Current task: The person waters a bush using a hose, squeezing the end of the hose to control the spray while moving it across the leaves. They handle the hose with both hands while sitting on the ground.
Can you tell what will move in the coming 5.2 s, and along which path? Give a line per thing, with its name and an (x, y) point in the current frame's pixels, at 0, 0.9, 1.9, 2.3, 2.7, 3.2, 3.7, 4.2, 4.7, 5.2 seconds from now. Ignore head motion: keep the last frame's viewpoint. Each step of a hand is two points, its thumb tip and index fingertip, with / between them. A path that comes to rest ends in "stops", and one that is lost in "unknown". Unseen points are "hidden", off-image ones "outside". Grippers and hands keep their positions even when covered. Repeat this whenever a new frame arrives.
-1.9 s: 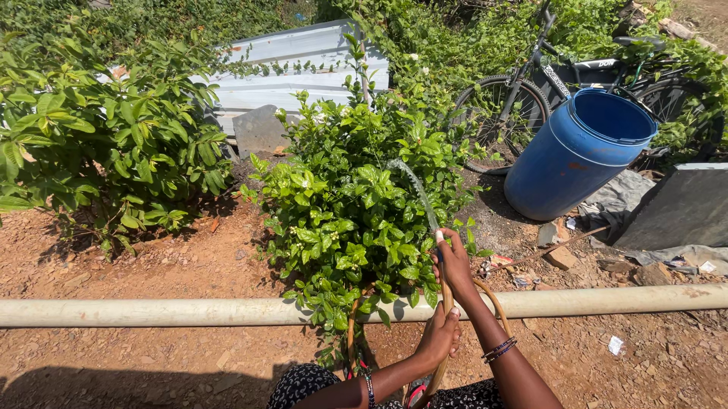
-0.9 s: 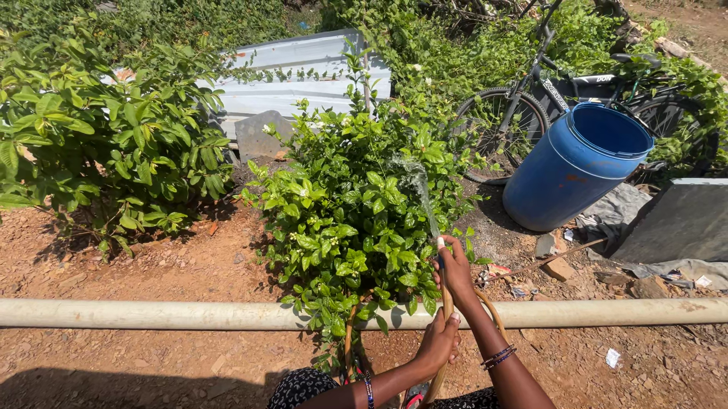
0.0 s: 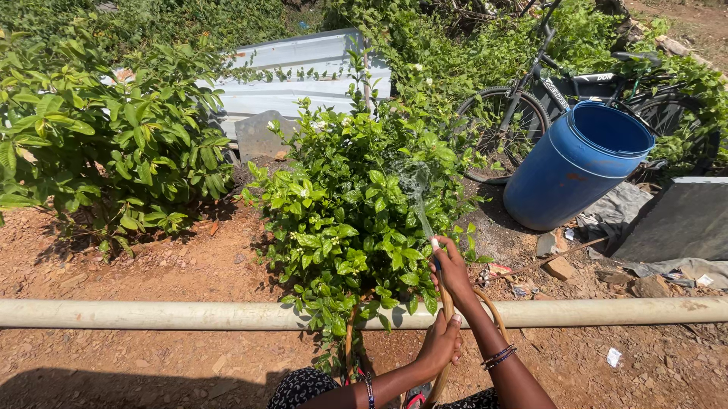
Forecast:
right hand: (437, 248)/(431, 241) (435, 248)/(431, 241) (435, 249)/(431, 239) (434, 250)/(430, 241) (430, 252)/(426, 243) (428, 251)/(423, 244) (424, 254)/(419, 247) stops

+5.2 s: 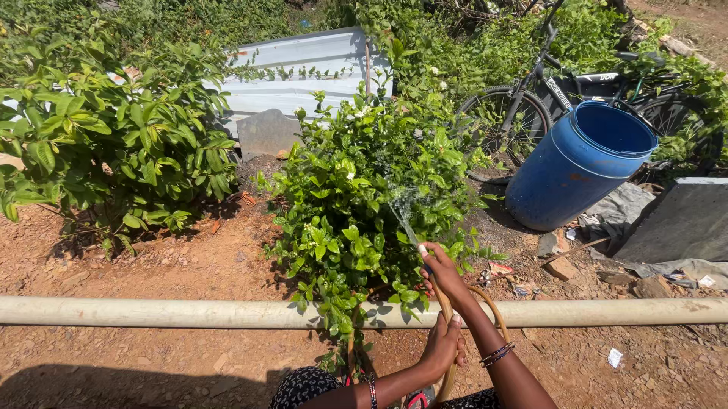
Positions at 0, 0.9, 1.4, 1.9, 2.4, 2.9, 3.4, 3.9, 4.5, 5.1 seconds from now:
right hand: (424, 255)/(419, 247) (400, 269)/(393, 261) (411, 259)/(405, 250) (412, 259)/(406, 250) (418, 256)/(414, 246) stops

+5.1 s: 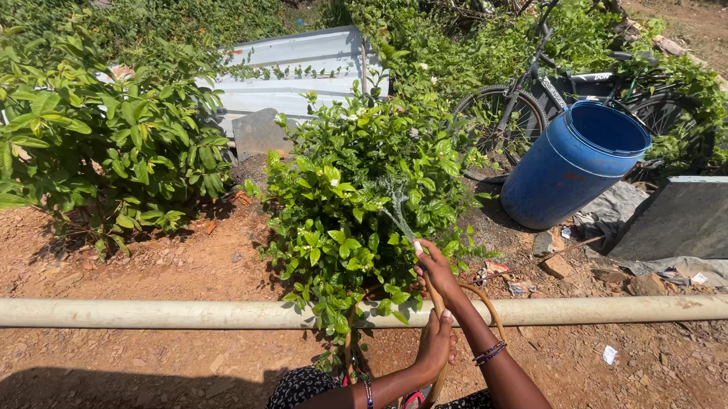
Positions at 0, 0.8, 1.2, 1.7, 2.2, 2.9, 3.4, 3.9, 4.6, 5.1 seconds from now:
right hand: (418, 253)/(414, 242) (415, 253)/(410, 243) (416, 252)/(409, 243) (416, 252)/(410, 242) (419, 253)/(413, 243) (420, 252)/(414, 243) (418, 254)/(412, 246) (415, 256)/(408, 248) (419, 253)/(413, 243) (441, 244)/(439, 236)

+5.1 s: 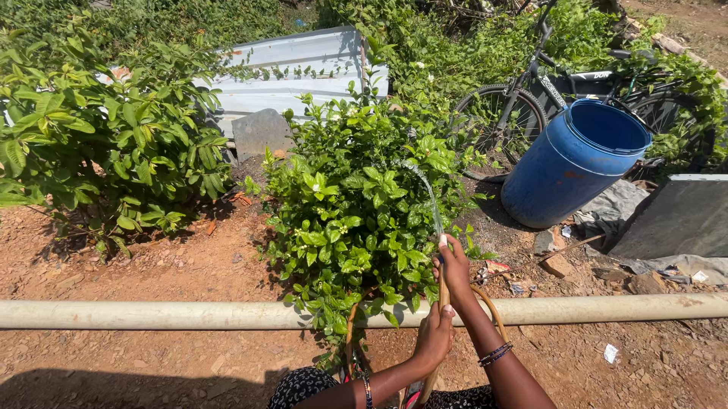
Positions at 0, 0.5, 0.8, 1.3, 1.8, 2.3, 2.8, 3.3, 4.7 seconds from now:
right hand: (441, 245)/(439, 237) (432, 260)/(430, 256) (428, 253)/(423, 244) (430, 252)/(427, 245) (441, 253)/(440, 250) (433, 252)/(432, 243) (425, 256)/(421, 247) (422, 258)/(417, 249) (435, 249)/(432, 239)

